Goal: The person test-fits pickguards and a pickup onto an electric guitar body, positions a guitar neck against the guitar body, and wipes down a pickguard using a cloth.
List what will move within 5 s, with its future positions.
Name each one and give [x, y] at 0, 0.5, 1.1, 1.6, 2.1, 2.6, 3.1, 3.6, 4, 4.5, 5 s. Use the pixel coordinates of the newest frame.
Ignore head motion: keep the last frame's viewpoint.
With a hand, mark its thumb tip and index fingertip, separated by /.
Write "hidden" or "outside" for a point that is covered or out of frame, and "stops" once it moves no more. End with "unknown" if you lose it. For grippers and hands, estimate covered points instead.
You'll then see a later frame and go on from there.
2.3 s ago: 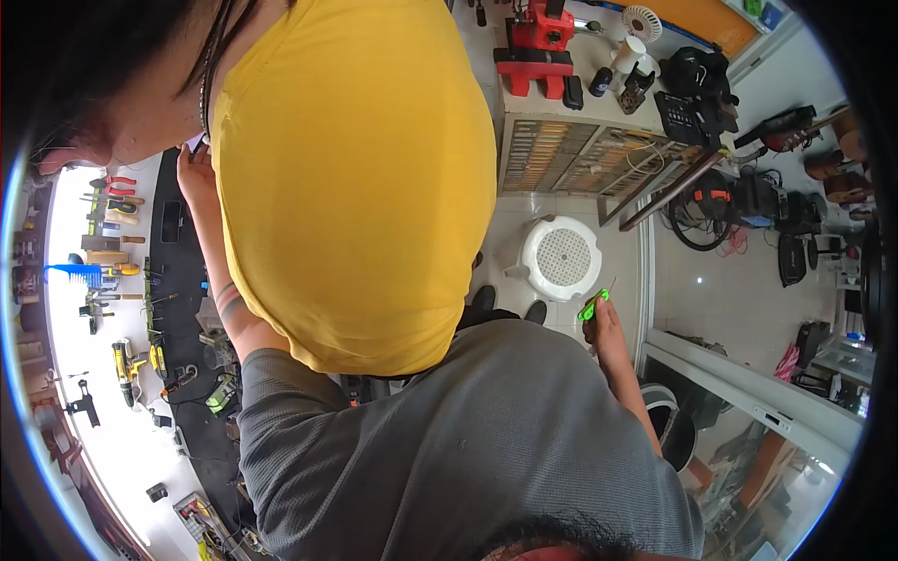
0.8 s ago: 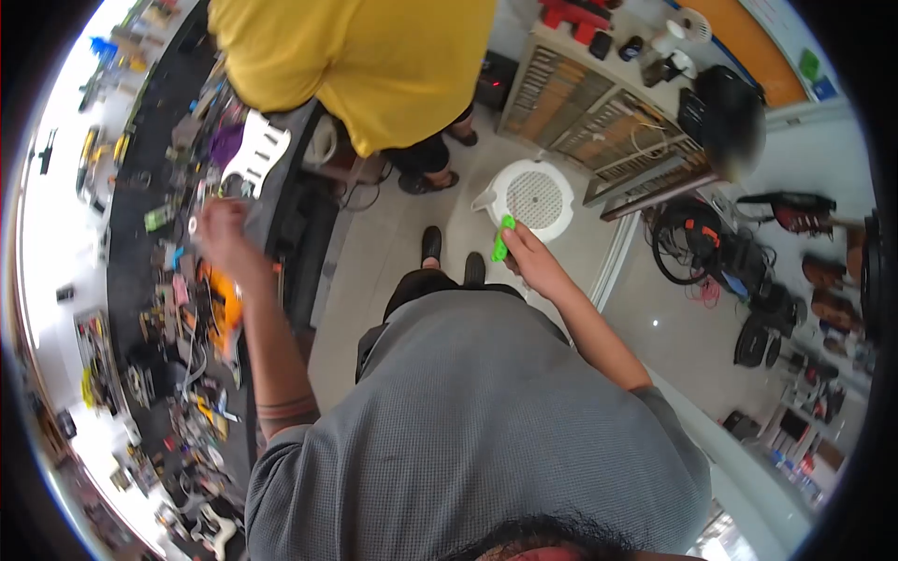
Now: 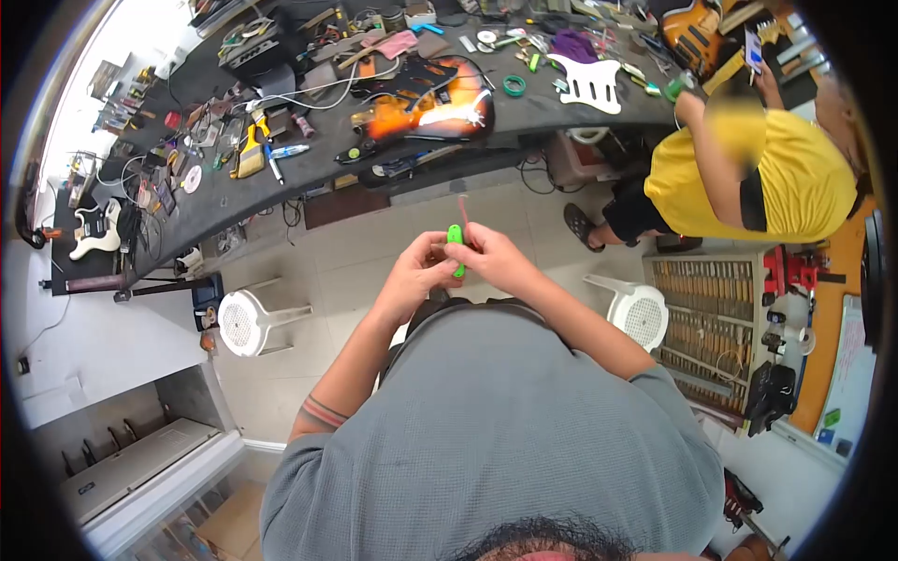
green guitar pickup: [456, 250] [331, 197] [322, 113] [345, 97] [385, 70] [402, 65] [386, 60] [385, 59] [394, 68] [390, 71] [388, 72]
black pickguard: [407, 80] [407, 80] [408, 83] [414, 67] [416, 53] [425, 48] [420, 44] [417, 48] [412, 55] [409, 58] [406, 61]
small clear plastic bag: [542, 129] [437, 151] hidden hidden hidden hidden hidden hidden hidden hidden hidden
left hand: [457, 257]/[457, 238] [326, 201]/[328, 192] [320, 109]/[319, 112] [341, 92]/[344, 95] [381, 63]/[385, 66] [392, 59]/[399, 59] [384, 54]/[392, 56] [383, 55]/[392, 53] [387, 67]/[393, 60] [383, 70]/[390, 63] [375, 68]/[387, 66]
right hand: [450, 246]/[457, 250] [438, 143]/[435, 130] [435, 67]/[441, 60] [441, 57]/[451, 53] [450, 49]/[460, 46] [456, 51]/[468, 47] [452, 44]/[464, 38] [451, 46]/[462, 40] [446, 52]/[457, 47] [440, 57]/[452, 51] [438, 62]/[449, 56]

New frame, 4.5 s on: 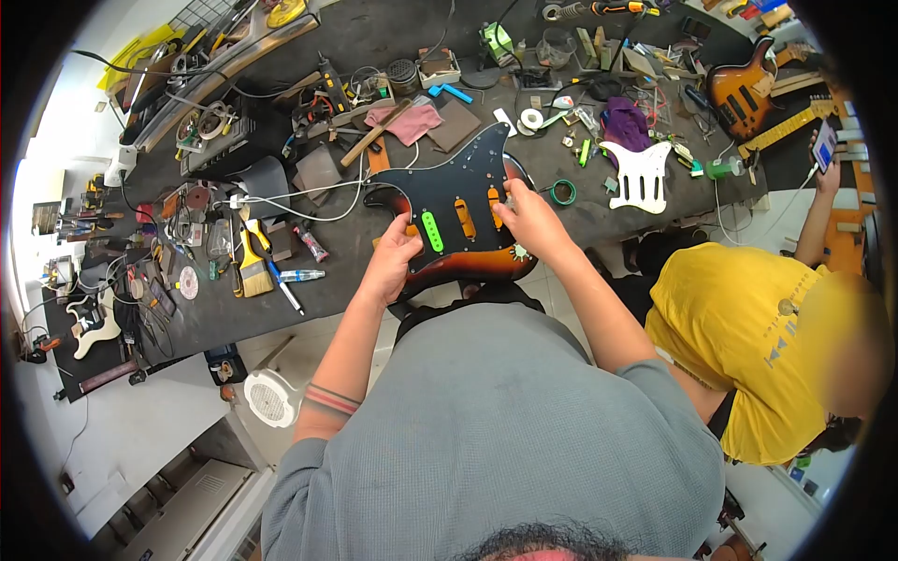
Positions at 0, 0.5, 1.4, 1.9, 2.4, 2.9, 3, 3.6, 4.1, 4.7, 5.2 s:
green guitar pickup: [432, 231] [431, 237] [425, 248] [426, 252] [442, 243] [439, 249] [437, 247] [438, 245] [449, 246] [461, 248] [461, 250]
black pickguard: [452, 199] [447, 206] [439, 214] [440, 216] [429, 225] [424, 225] [423, 225] [424, 223] [417, 234] [424, 236] [429, 238]
left hand: [424, 236]/[428, 212] [414, 235]/[425, 217] [428, 248]/[423, 228] [424, 246]/[426, 236] [434, 261]/[428, 237] [431, 263]/[424, 239] [433, 263]/[425, 238] [432, 259]/[428, 236] [436, 253]/[435, 237] [449, 267]/[440, 244] [447, 268]/[442, 245]
right hand: [497, 206]/[508, 189] [493, 212]/[504, 194] [483, 214]/[492, 196] [482, 215]/[490, 197] [473, 223]/[479, 206] [469, 229]/[476, 210] [469, 230]/[477, 210] [472, 228]/[481, 208] [471, 229]/[470, 219] [473, 233]/[472, 225] [476, 233]/[475, 232]

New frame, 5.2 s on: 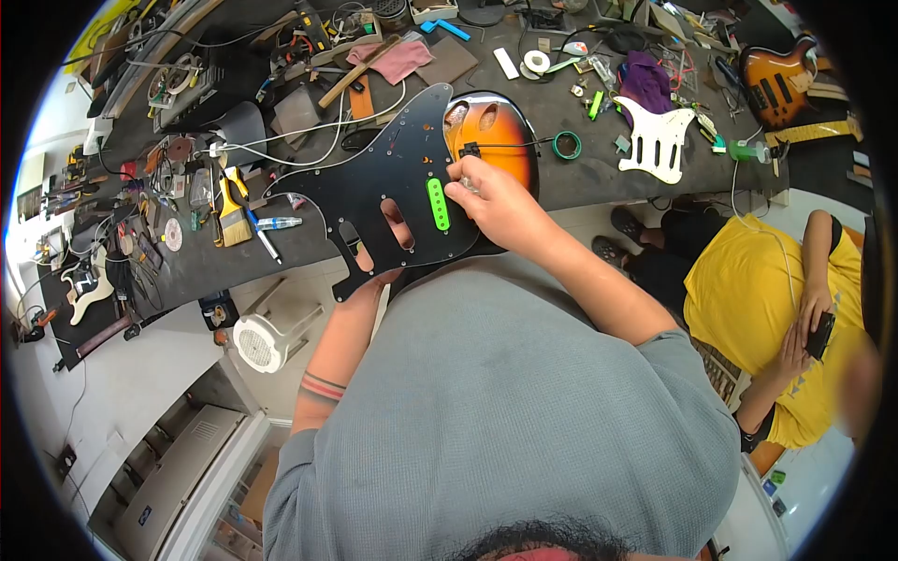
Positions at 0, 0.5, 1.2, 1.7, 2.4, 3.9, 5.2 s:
green guitar pickup: [438, 203] [440, 208] [436, 208] [437, 208] [439, 217] [328, 173] [552, 168]
black pickguard: [387, 194] [391, 197] [388, 199] [387, 199] [391, 204] [495, 145] [534, 124]
left hand: [419, 224]/[416, 197] [426, 232]/[425, 200] [422, 235]/[421, 199] [425, 239]/[429, 207] [427, 240]/[434, 213] [323, 190]/[324, 156] [564, 182]/[553, 153]
right hand: [450, 188]/[451, 186] [453, 190]/[454, 184] [451, 201]/[447, 189] [453, 205]/[447, 187] [450, 202]/[454, 197] [549, 183]/[542, 175] [680, 147]/[685, 148]

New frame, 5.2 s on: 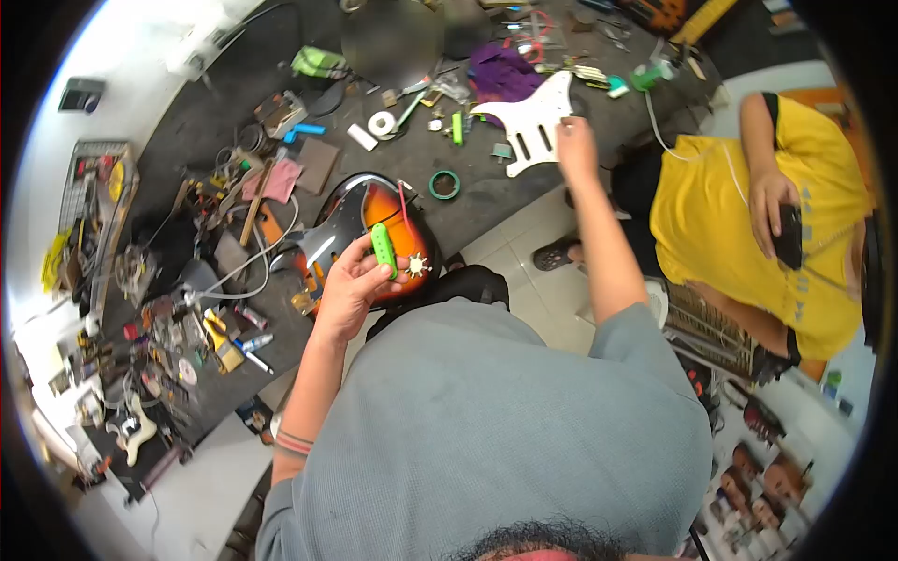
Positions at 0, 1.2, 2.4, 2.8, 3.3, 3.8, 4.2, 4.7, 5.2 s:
green guitar pickup: [384, 251] [349, 265] [343, 271] [344, 272] [342, 279] [334, 286] [338, 283] [376, 236] [522, 103]
white pickguard: [533, 123] [299, 255] [293, 270] [295, 275] [295, 281] [285, 286] [291, 281] [405, 212] [580, 242]
left hand: [392, 262]/[388, 232] [326, 280]/[331, 251] [326, 294]/[343, 270] [319, 298]/[342, 273] [325, 299]/[340, 277] [315, 305]/[328, 283] [325, 307]/[329, 282] [372, 254]/[379, 229] [510, 104]/[521, 96]
right hand: [557, 122]/[566, 118] [356, 258]/[353, 257] [346, 269]/[349, 272] [345, 268]/[348, 271] [344, 274]/[346, 275] [337, 280]/[339, 282] [338, 278]/[342, 278] [466, 237]/[451, 232] [610, 284]/[604, 275]

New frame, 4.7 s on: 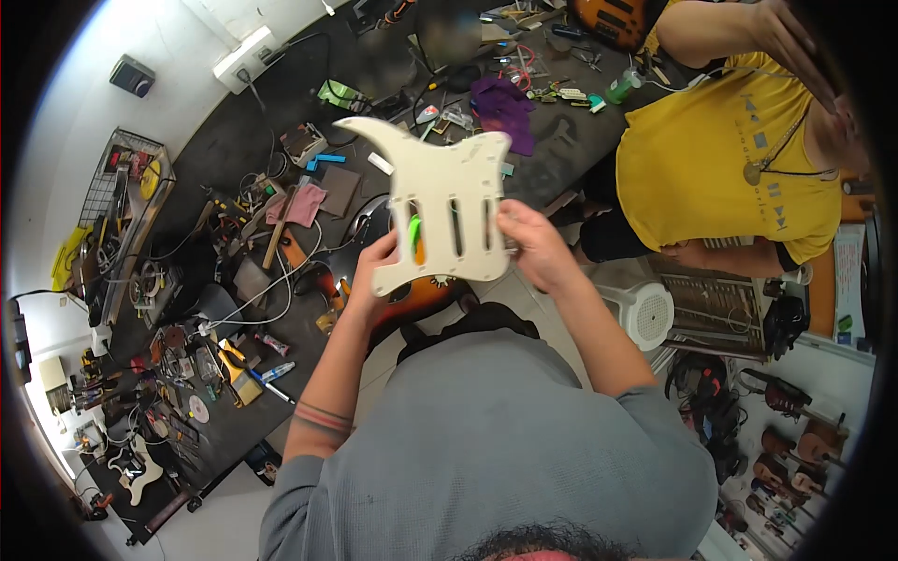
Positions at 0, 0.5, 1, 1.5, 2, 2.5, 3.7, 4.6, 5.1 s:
green guitar pickup: [414, 231] [520, 123] [494, 126] [285, 306] [309, 308] [266, 332] [334, 293] [405, 234] [433, 195]
black pickguard: [368, 231] [368, 231] [368, 231] [368, 231] [368, 231] [376, 256] [512, 133] [505, 130] [505, 130]
white pickguard: [442, 203] [588, 233] [571, 210] [387, 243] [348, 290] [299, 307] [356, 277] stops
left hand: [412, 245]/[414, 227] [510, 125]/[519, 117] [484, 132]/[484, 122] [287, 317]/[282, 304] [307, 317]/[307, 308] [266, 340]/[263, 330] [335, 302]/[328, 293] [410, 241]/[393, 233] [440, 199]/[427, 199]
right hand: [500, 214]/[485, 214] [621, 257]/[614, 252] [600, 226]/[591, 223] [422, 223]/[418, 227] [369, 284]/[374, 285] [392, 280]/[400, 277] [531, 165]/[539, 171] [630, 16]/[635, 21] [648, 17]/[662, 24]

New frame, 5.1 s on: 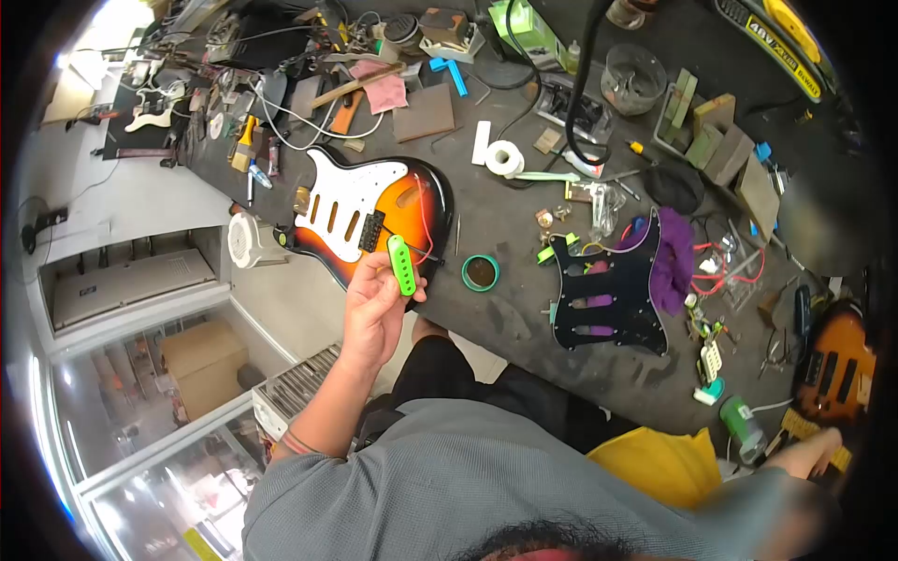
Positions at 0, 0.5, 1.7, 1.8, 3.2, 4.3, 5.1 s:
green guitar pickup: [401, 265] [420, 267] [312, 296] [278, 316] [183, 189] [216, 169] [220, 169]
maple guitar neck: [814, 438] [819, 443] hidden hidden [208, 193] [218, 181] [209, 189]
left hand: [391, 281]/[396, 258] [412, 283]/[415, 258] [305, 312]/[308, 282] [272, 327]/[273, 301] [181, 197]/[182, 186] [212, 176]/[216, 169] [216, 176]/[221, 167]

